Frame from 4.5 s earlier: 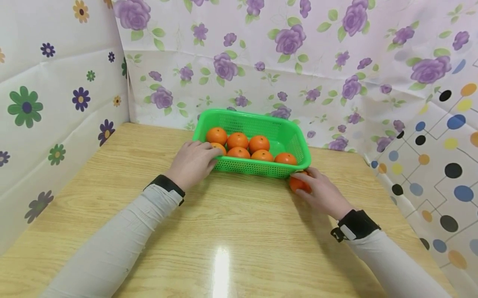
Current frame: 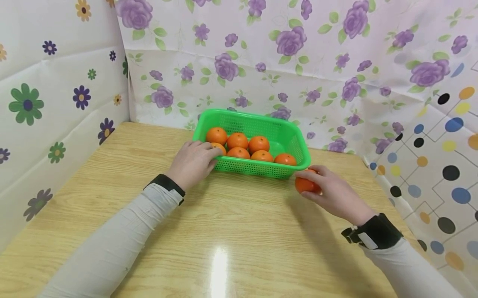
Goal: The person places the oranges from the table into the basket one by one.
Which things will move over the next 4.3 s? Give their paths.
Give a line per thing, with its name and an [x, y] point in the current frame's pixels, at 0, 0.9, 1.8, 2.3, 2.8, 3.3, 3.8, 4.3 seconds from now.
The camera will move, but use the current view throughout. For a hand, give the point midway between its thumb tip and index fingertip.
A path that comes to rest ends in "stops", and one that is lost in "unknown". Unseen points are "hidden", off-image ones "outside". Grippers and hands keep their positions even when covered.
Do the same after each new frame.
orange: [308, 182] [307, 167] [291, 145] [290, 141] [289, 138] [288, 136] [287, 138] [285, 139]
right hand: [295, 185] [294, 169] [281, 146] [280, 142] [279, 138] [278, 136] stops

